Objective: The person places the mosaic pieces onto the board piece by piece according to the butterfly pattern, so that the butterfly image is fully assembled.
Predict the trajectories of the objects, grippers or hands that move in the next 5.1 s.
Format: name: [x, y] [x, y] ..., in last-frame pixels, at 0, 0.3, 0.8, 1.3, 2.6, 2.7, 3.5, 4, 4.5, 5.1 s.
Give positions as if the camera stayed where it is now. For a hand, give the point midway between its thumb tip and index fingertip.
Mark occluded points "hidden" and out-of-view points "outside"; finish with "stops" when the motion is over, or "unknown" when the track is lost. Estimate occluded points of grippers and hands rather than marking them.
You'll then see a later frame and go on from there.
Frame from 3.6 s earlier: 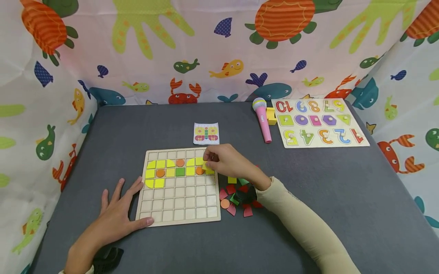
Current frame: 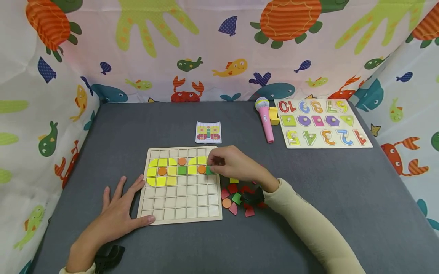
green square tile: [209, 170] [189, 173] [179, 180] hidden [181, 180] stops
yellow square tile: [234, 180] [234, 180] [234, 180] [234, 180] [234, 177] [232, 175] [192, 173] [190, 179] stops
right hand: [212, 169] [192, 170] [183, 175] [184, 179] [233, 178] [230, 176] [194, 172] [192, 175] [193, 181] [245, 169]

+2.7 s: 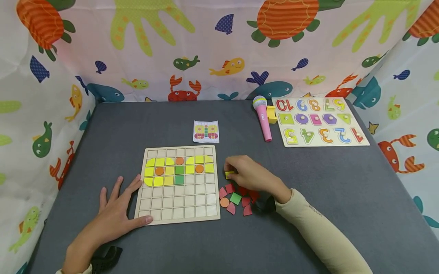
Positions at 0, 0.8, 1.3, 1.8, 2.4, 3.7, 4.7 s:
yellow square tile: [230, 174] [190, 172] [188, 179] stops
yellow square tile: [249, 168] [249, 168] [249, 168] [249, 168] [247, 167] [226, 167] [199, 178]
right hand: [228, 175] [191, 172] [190, 175] [191, 181] [243, 168] [225, 164] [201, 176]

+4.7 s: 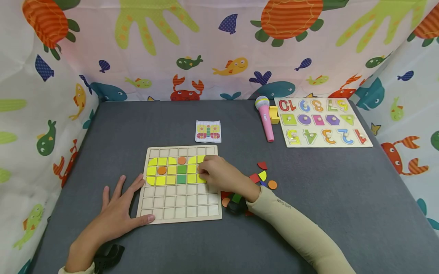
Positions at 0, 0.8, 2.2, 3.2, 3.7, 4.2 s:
yellow quarter-circle tile: [263, 176] hidden [255, 170] [210, 173] [211, 178] [211, 177]
right hand: [203, 176] [233, 162] [257, 167] [214, 171] [215, 177] [215, 176]

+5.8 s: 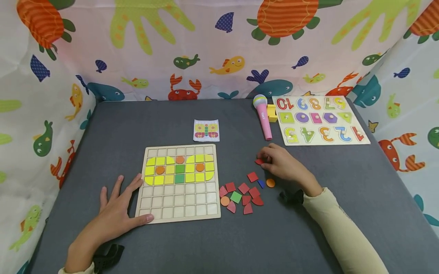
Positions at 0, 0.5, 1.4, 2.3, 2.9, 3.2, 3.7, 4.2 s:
red quarter-circle tile: [259, 162] [244, 153] [147, 186] [145, 192] stops
red square tile: [230, 186] [230, 186] [230, 186] [230, 186] [230, 186] [229, 186] [225, 182] [181, 180]
right hand: [261, 162] [242, 157] [152, 184] [151, 188] [201, 179] [226, 186] [225, 181] [184, 177]

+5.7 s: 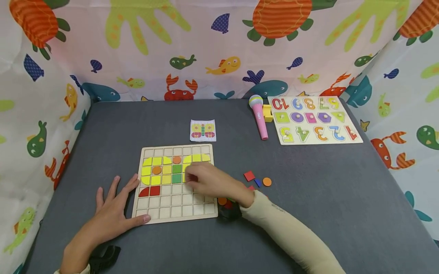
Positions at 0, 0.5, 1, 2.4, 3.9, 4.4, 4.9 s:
red square tile: [249, 176] [249, 174] [238, 173] [165, 189] stops
right hand: [192, 183] [246, 175] [240, 171] [170, 185] [240, 186] [240, 187] [233, 196]

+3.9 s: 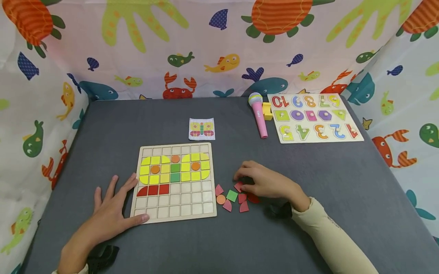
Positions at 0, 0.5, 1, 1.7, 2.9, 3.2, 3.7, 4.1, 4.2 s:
green square tile: [232, 196] [232, 196] [232, 195] [207, 177] [174, 189] stops
right hand: [238, 185] [239, 186] [231, 196] [210, 176] [180, 183] [188, 181] [224, 186] [241, 186] [240, 186]

